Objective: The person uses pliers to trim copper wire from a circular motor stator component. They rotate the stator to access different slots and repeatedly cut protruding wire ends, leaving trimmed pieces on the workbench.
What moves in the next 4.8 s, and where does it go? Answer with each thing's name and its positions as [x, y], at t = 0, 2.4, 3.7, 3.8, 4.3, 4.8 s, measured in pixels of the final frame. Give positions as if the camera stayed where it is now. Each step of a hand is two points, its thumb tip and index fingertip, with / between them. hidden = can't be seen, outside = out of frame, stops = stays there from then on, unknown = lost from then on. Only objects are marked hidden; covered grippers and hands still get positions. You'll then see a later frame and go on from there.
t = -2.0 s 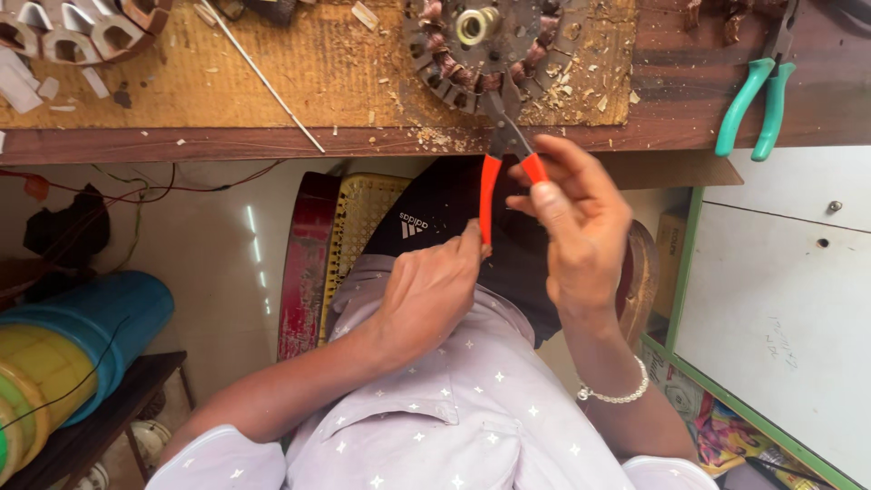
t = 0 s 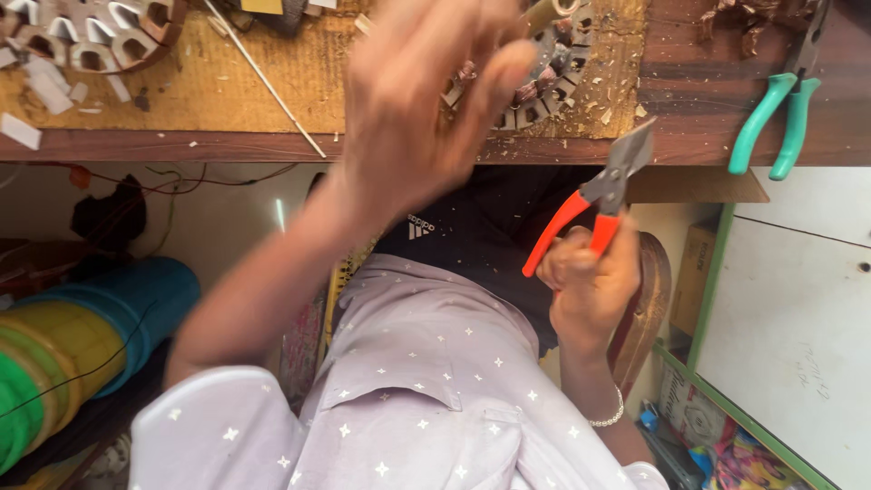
red-handled cutting pliers: [604, 196] [526, 125] [508, 158] [509, 161] [533, 159] [616, 235]
stator with copper windings: [520, 57] [533, 40] [524, 47] [524, 48] [519, 49] [534, 45]
left hand: [525, 83]/[510, 53] outside [611, 54]/outside [620, 45]/outside [589, 29]/outside [576, 63]/outside
right hand: [589, 259]/[580, 195] [580, 165]/[549, 130] [480, 207]/[472, 211] [480, 205]/[474, 213] [524, 182]/[522, 174] [574, 243]/[546, 226]

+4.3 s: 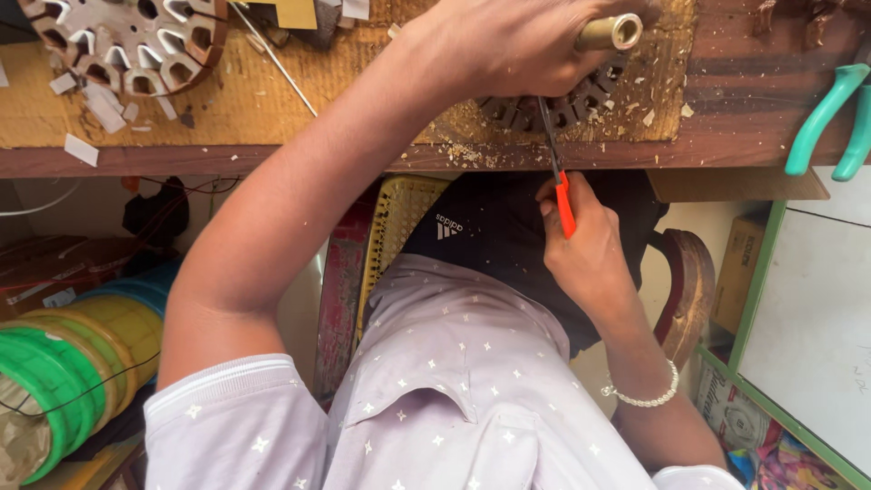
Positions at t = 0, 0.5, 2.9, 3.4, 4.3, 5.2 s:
red-handled cutting pliers: [559, 177] [648, 261] [555, 147] [536, 168] [531, 186] [616, 257]
stator with copper windings: [547, 65] [573, 83] hidden [540, 66] [554, 68] hidden
left hand: [626, 49]/[652, 12] [623, 117]/[603, 13] unknown
right hand: [551, 201]/[548, 192] [604, 270]/[572, 246] [620, 188]/[574, 147] [552, 225]/[566, 169] [507, 224]/[498, 240] [599, 283]/[588, 239]

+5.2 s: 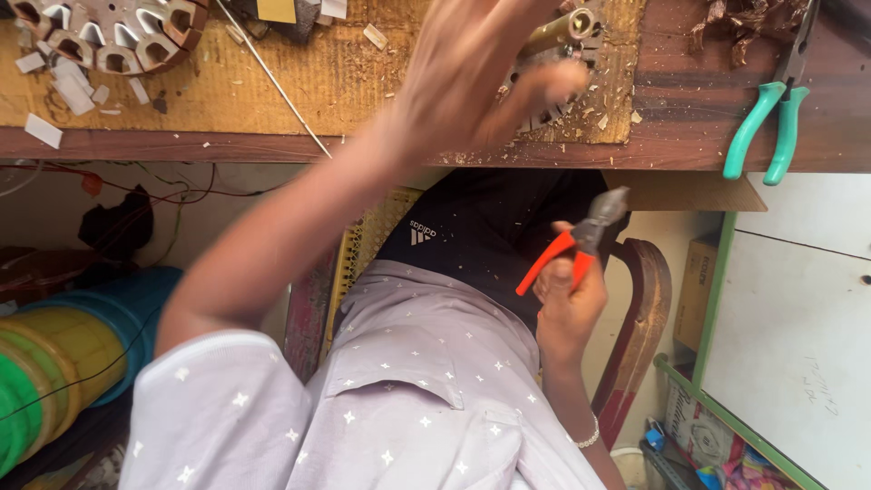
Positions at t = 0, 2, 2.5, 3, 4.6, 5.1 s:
red-handled cutting pliers: [582, 240] [521, 165] [525, 142] [514, 147] [521, 177] [537, 183]
stator with copper windings: hidden [535, 66] [527, 72] hidden [538, 84] [543, 82]
right hand: [566, 260]/[558, 227] [563, 203]/[542, 168] [559, 182]/[556, 144] [572, 185]/[538, 148] [486, 217]/[483, 235] [519, 206]/[522, 199]

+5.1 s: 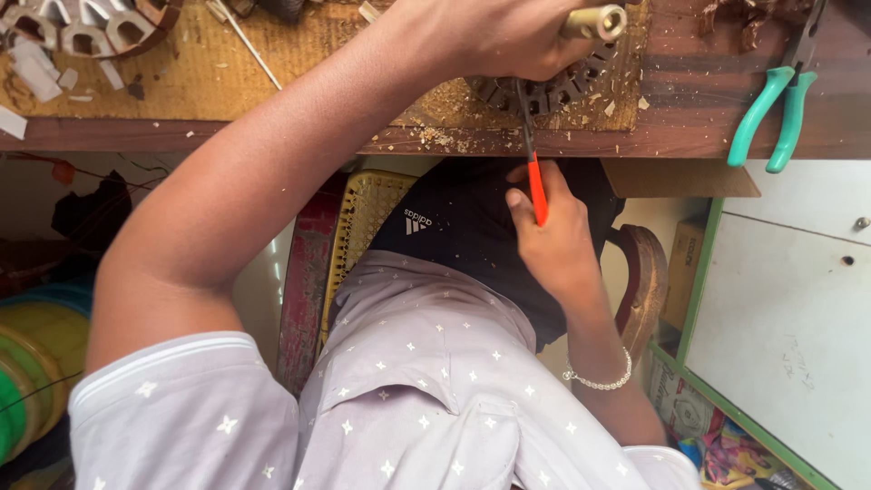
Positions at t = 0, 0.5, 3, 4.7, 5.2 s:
red-handled cutting pliers: [533, 163] [661, 212] [529, 129] [526, 182] [771, 280]
stator with copper windings: [542, 52] [555, 79] [555, 58] [544, 84] [527, 75]
left hand: [587, 21]/[589, 3] [560, 79]/[533, 6] [546, 55]/[502, 23] [555, 54]/[534, 56] unknown
right hand: [515, 188]/[517, 180] [642, 241]/[599, 202] [595, 178]/[557, 133] [506, 206]/[503, 206] [784, 268]/[769, 259]

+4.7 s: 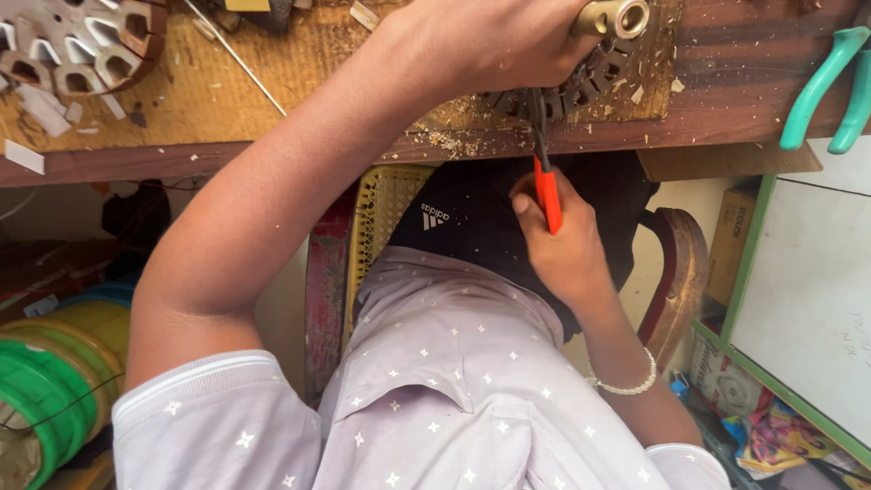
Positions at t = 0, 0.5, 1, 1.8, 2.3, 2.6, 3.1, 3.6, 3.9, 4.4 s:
red-handled cutting pliers: [543, 166] [830, 259] [807, 274] [759, 305] [712, 232] [632, 196] [710, 264] [567, 141] [579, 117] [572, 124]
stator with copper windings: [558, 57] [538, 48] [517, 39] [621, 41] [653, 86] [653, 86] [653, 86] [580, 32] [593, 22] [598, 24]
right hand: [520, 194]/[519, 193] [846, 246]/[828, 235] [728, 108]/[718, 112] [723, 274]/[713, 267] [723, 305]/[711, 246] [652, 262]/[652, 209] [719, 322]/[731, 283] [605, 177]/[589, 159] [633, 149]/[623, 120] [628, 153]/[588, 116]

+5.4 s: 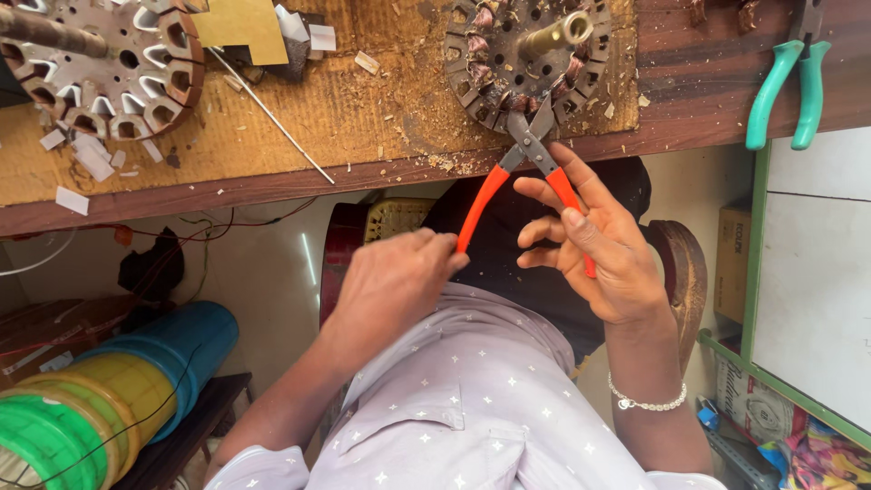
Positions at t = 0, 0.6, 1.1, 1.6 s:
red-handled cutting pliers: [527, 157] [515, 158] [515, 166] [538, 180]
stator with copper windings: [528, 57] [528, 57] [534, 63] [541, 84]
left hand: [460, 259]/[440, 256] [496, 264]/[470, 257] [621, 50]/[553, 32] [631, 56]/[606, 58]
right hand: [574, 211]/[561, 147] [552, 190]/[474, 214] [495, 215]/[486, 234] [531, 212]/[525, 213]

